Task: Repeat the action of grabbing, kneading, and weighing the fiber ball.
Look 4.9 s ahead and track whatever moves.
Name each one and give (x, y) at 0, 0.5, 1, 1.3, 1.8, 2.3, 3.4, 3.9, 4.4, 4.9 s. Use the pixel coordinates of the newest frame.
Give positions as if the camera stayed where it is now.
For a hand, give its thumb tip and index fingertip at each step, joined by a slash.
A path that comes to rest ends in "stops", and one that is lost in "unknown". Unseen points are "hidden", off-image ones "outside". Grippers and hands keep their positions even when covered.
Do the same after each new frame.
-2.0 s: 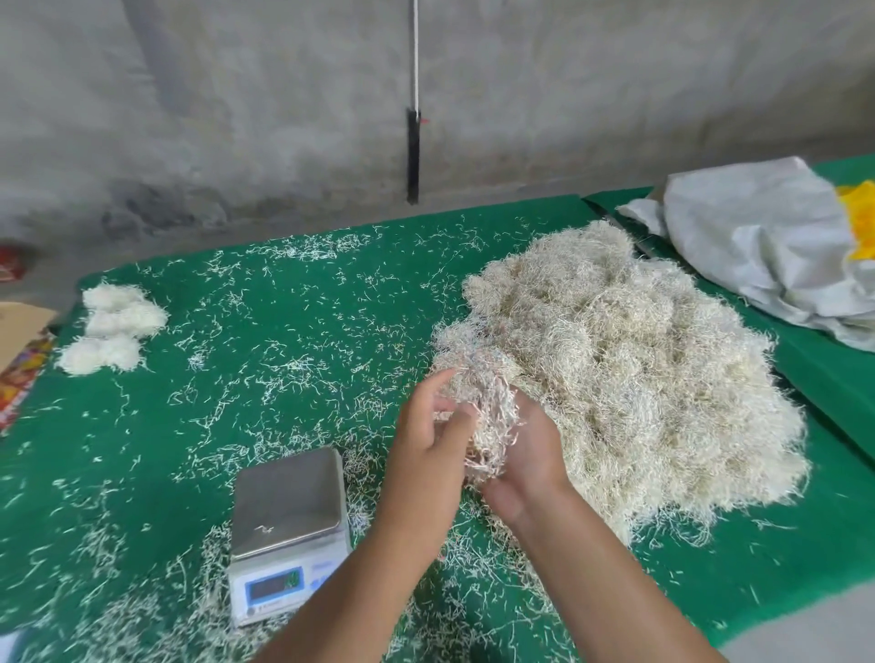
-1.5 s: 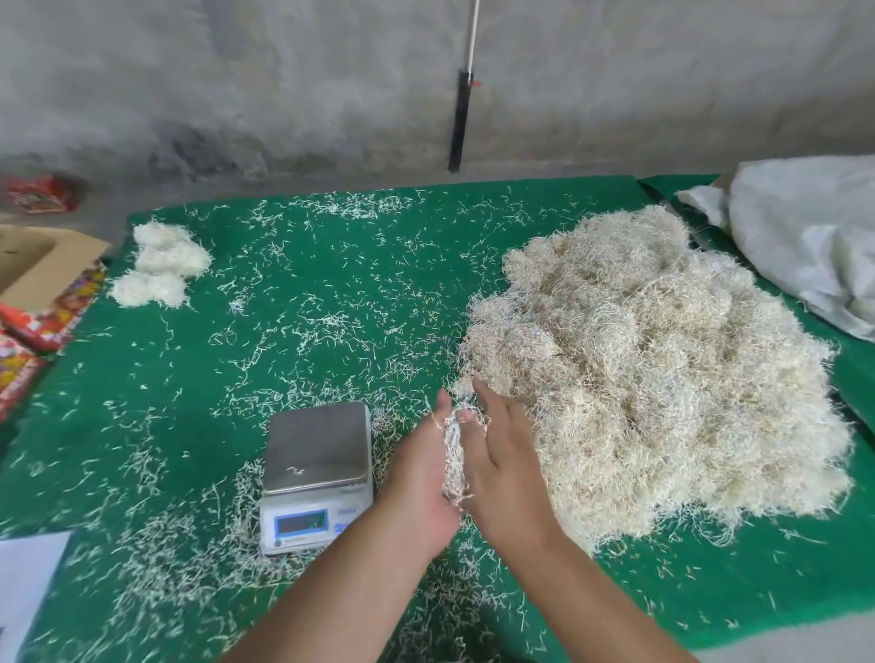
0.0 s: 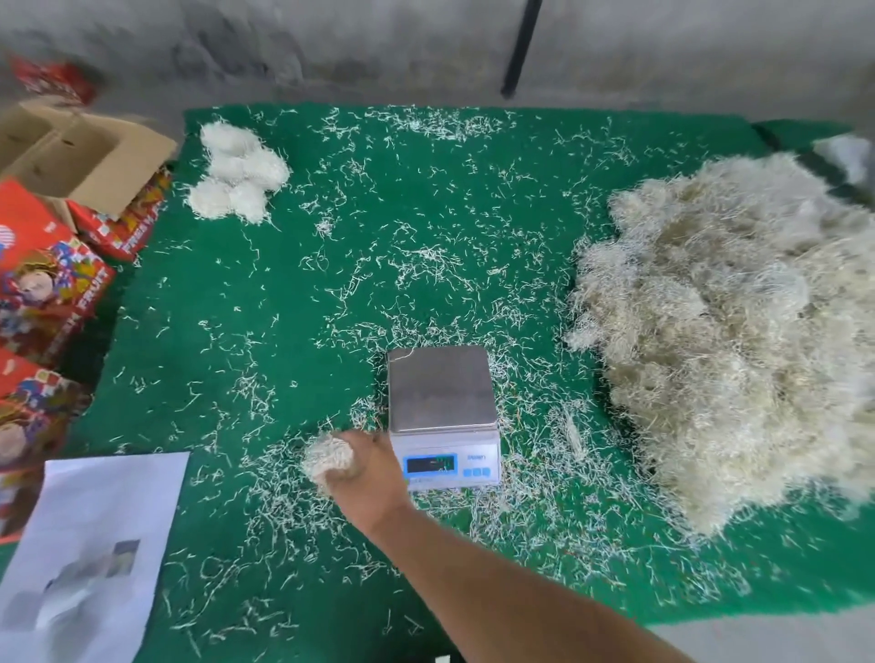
white fiber ball: (330, 459) (435, 492) (494, 493) (468, 459) (581, 527) hidden (597, 529) (513, 443) (460, 388) (460, 388)
right hand: (330, 478)/(335, 431) (448, 484)/(452, 451) (501, 502)/(505, 462) (481, 494)/(458, 462) (577, 430)/(499, 454) (738, 438)/(646, 445) (620, 538)/(597, 477) unknown

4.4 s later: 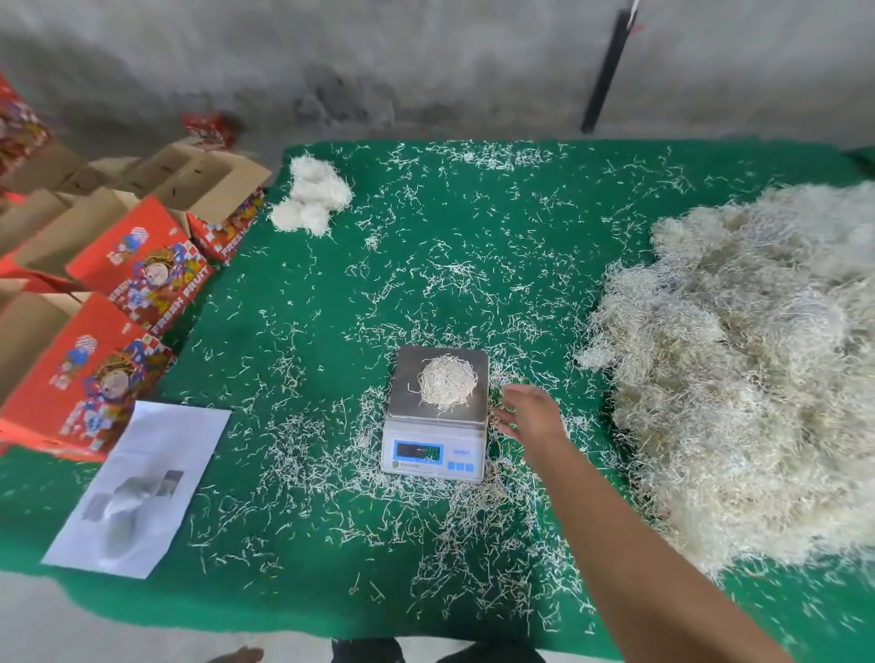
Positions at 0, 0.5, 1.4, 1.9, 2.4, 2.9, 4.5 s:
white fiber ball: (447, 381) (447, 381) (447, 381) (472, 399) (505, 422) (553, 455) (418, 412)

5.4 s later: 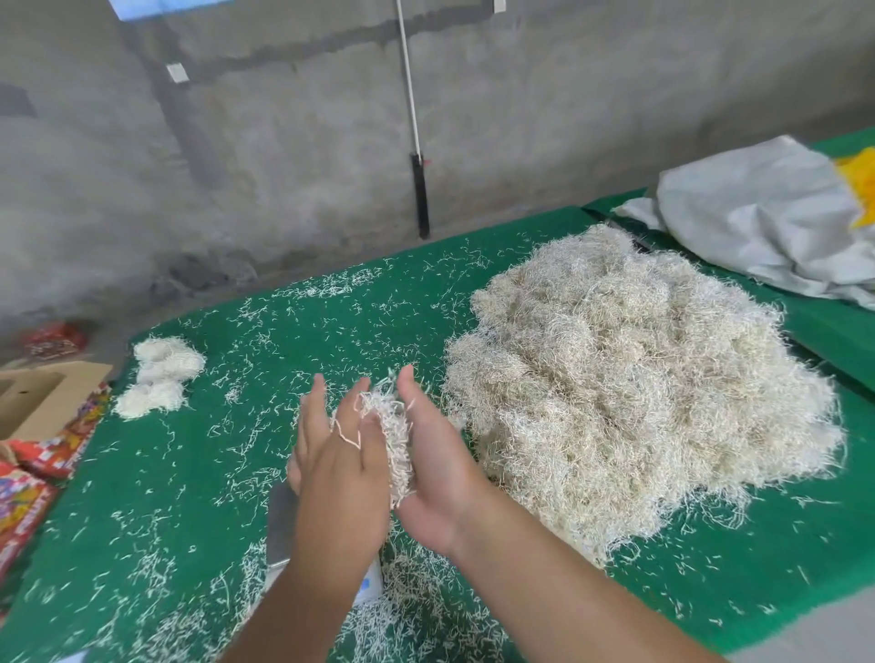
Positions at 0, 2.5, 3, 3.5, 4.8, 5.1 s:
white fiber ball: (387, 440) hidden hidden (323, 498) stops

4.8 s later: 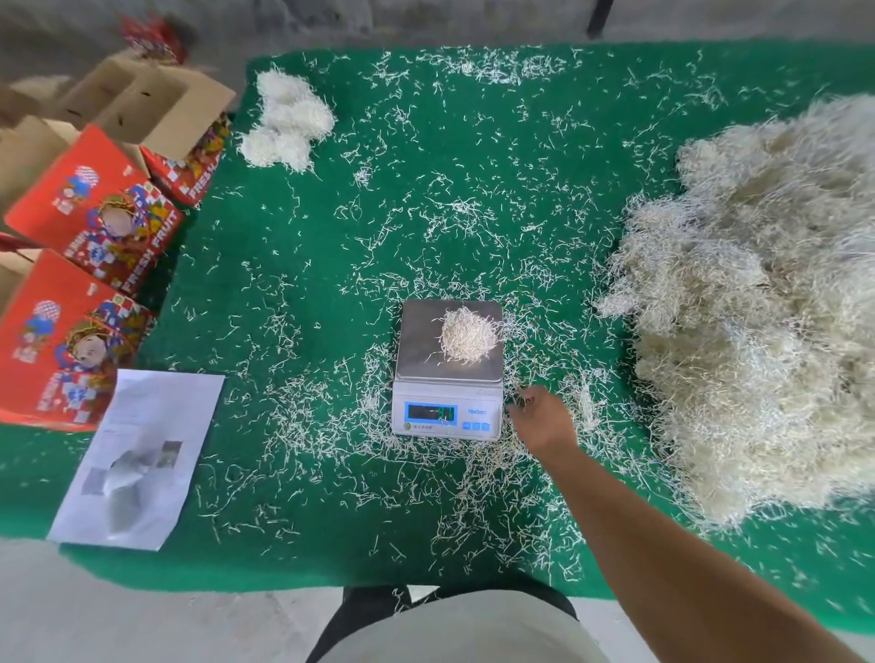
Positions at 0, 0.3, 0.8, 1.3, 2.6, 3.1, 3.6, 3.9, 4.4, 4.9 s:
white fiber ball: (468, 335) (468, 335) (468, 335) (468, 335) (468, 335) (472, 321) (481, 294) (494, 258) hidden hidden

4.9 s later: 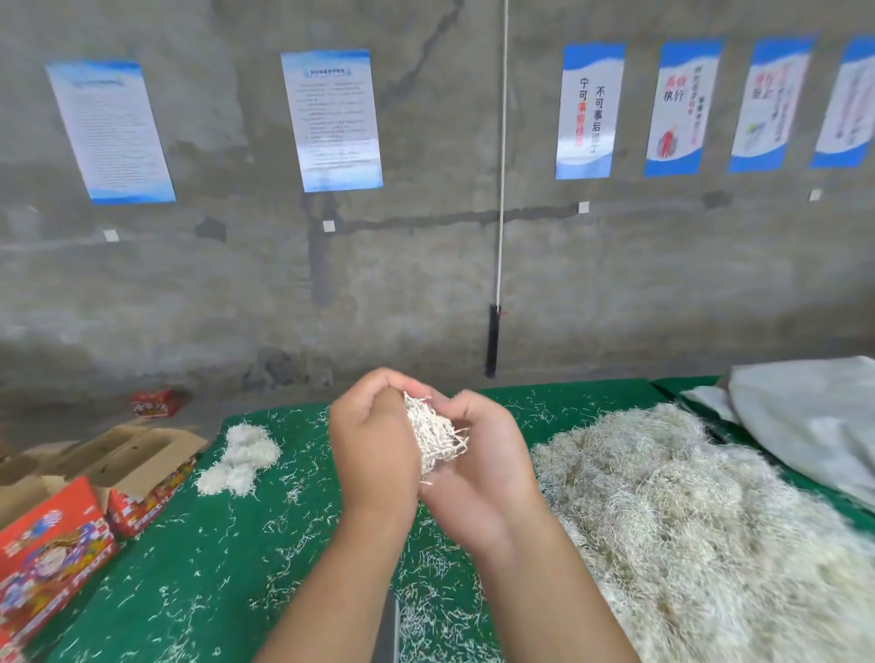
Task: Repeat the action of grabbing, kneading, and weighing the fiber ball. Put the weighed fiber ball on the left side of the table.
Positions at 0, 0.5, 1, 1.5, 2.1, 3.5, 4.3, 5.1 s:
white fiber ball: (432, 432) (435, 457) (438, 478) (365, 585) (331, 615) (325, 631) hidden (224, 496)
left hand: (396, 415)/(428, 395) (427, 413)/(445, 386) (358, 468)/(378, 458) outside outside outside unknown
right hand: (424, 413)/(409, 393) (454, 398)/(394, 416) (437, 410)/(438, 447) (343, 572)/(366, 562) (338, 603)/(354, 580) outside/(351, 633) unknown

